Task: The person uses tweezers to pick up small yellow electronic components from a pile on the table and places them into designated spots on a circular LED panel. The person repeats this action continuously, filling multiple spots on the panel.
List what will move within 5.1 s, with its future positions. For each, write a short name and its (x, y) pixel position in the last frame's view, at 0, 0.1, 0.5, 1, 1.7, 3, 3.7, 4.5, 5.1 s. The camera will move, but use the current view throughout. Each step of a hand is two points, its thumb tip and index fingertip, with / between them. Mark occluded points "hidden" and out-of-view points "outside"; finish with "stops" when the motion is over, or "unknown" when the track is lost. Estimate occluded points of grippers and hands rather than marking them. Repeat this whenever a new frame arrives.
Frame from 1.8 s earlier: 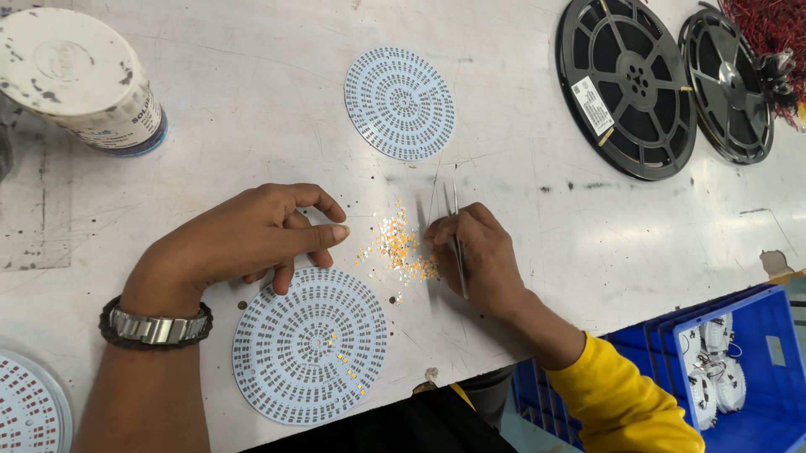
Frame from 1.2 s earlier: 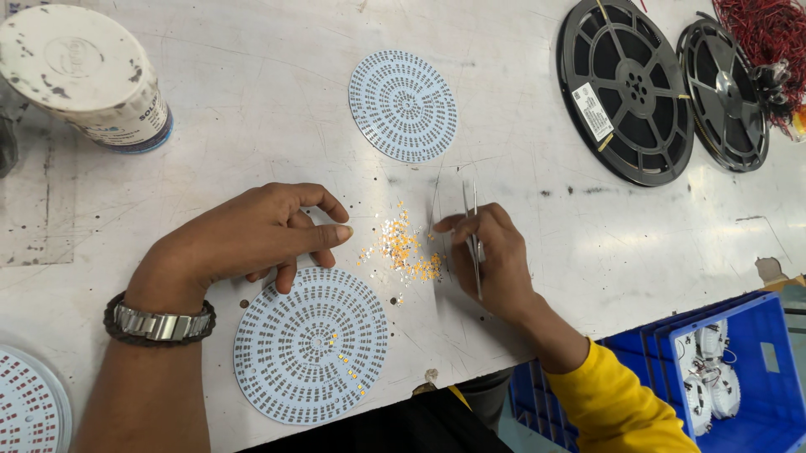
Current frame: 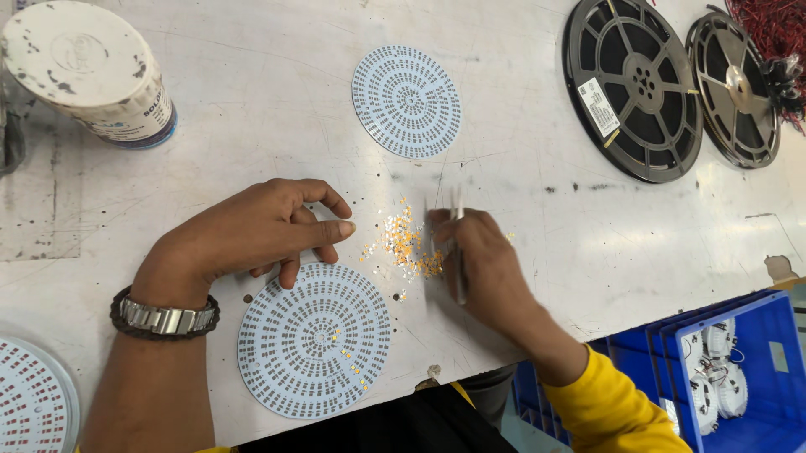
metal tweezers: (458, 247) (445, 267) (434, 271) (467, 255) (478, 261) (494, 247) (490, 245) stops
right hand: (453, 253)/(445, 242) (444, 272)/(434, 260) (434, 266)/(420, 262) (464, 257)/(453, 252) (465, 262)/(463, 256) (488, 250)/(479, 239) (491, 250)/(479, 239) (486, 249)/(474, 234) (487, 242)/(474, 230)

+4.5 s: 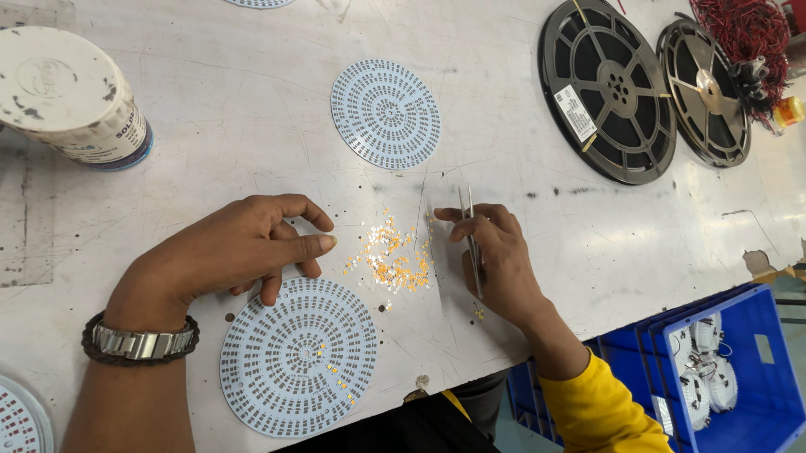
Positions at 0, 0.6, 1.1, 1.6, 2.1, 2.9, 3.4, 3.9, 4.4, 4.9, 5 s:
metal tweezers: (472, 244) (471, 247) (462, 263) (471, 257) (484, 256) (472, 264) (491, 262) (469, 263) (478, 300) (444, 247) (464, 261)
left hand: (332, 244)/(321, 235) (332, 244)/(322, 237) (329, 244)/(319, 237) (327, 243)/(317, 236) (327, 243)/(316, 235) (327, 242)/(317, 234) (327, 242)/(316, 235) (322, 242)/(312, 235) (325, 237)/(317, 232) (323, 231)/(313, 227) (325, 228)/(315, 225)
right hand: (471, 252)/(458, 238) (472, 246)/(458, 234) (461, 269)/(451, 263) (468, 260)/(460, 254) (476, 261)/(470, 255) (465, 272)/(462, 266) (476, 264)/(476, 261) (456, 260)/(458, 258) (463, 293)/(461, 290) (440, 243)/(428, 240) (448, 257)/(440, 261)

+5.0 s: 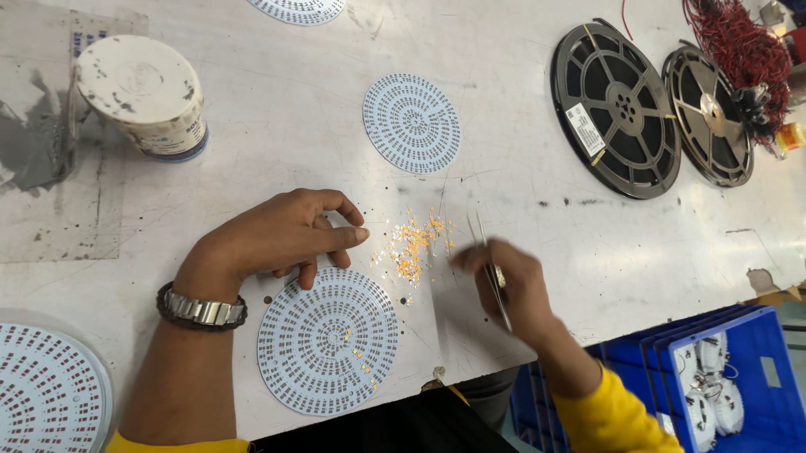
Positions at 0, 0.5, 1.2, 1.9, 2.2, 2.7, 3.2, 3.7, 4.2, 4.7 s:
metal tweezers: (490, 271) (437, 287) (451, 249) (465, 230) (472, 241) (472, 254) (490, 258) (474, 276) (488, 285) (489, 286)
right hand: (474, 267)/(467, 269) (438, 295)/(427, 290) (450, 254)/(437, 238) (451, 229)/(449, 226) (463, 249)/(459, 239) (468, 253)/(461, 247) (487, 246)/(477, 241) (465, 281)/(462, 275) (479, 282)/(475, 282) (482, 288)/(479, 283)

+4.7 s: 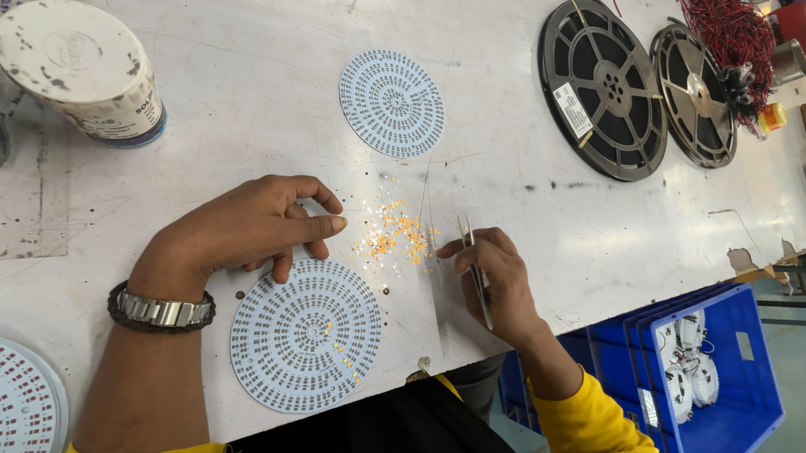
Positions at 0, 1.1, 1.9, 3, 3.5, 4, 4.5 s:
metal tweezers: (476, 272) (489, 280) (444, 276) (489, 260) (419, 265) (425, 314) (425, 262)
right hand: (469, 273)/(466, 269) (476, 266)/(471, 266) (449, 276)/(434, 272) (485, 253)/(470, 252) (425, 276)/(406, 265) (417, 316)/(413, 309) (432, 276)/(411, 260)

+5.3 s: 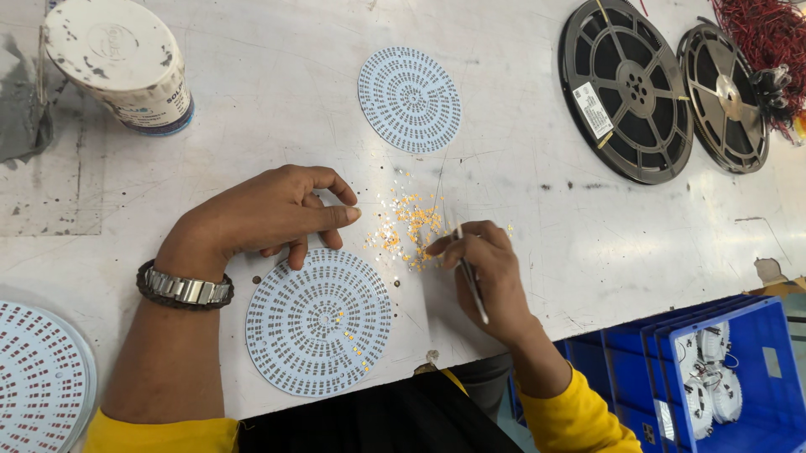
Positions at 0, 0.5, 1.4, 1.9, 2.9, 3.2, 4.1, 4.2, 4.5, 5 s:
metal tweezers: (467, 271) (458, 271) (456, 280) (462, 283) (467, 304) (465, 310) (435, 315) (440, 312) (439, 316) (505, 315)
right hand: (463, 266)/(448, 262) (453, 276)/(445, 267) (451, 280)/(446, 276) (457, 280)/(450, 280) (457, 302)/(456, 303) (454, 310)/(454, 307) (426, 320)/(423, 311) (427, 316)/(424, 304) (423, 322)/(425, 314) (485, 304)/(483, 308)

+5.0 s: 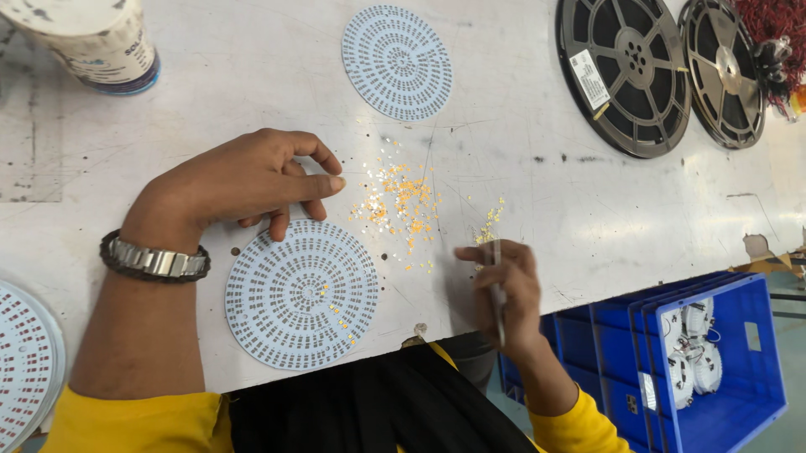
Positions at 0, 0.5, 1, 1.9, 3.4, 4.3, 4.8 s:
metal tweezers: (497, 289) (490, 307) (470, 312) (488, 328) (478, 177) (495, 177) (493, 215)
left hand: (342, 183)/(331, 179) (340, 196)/(330, 188) (340, 204)/(330, 199) (341, 214)/(332, 206) (328, 207)/(320, 201) (324, 206)/(317, 199) (330, 209)/(320, 202)
right hand: (478, 279)/(476, 283) (457, 308)/(472, 287) (443, 313)/(454, 298) (462, 378)/(465, 320) (475, 180)/(455, 166) (497, 178)/(477, 171) (496, 221)/(482, 207)

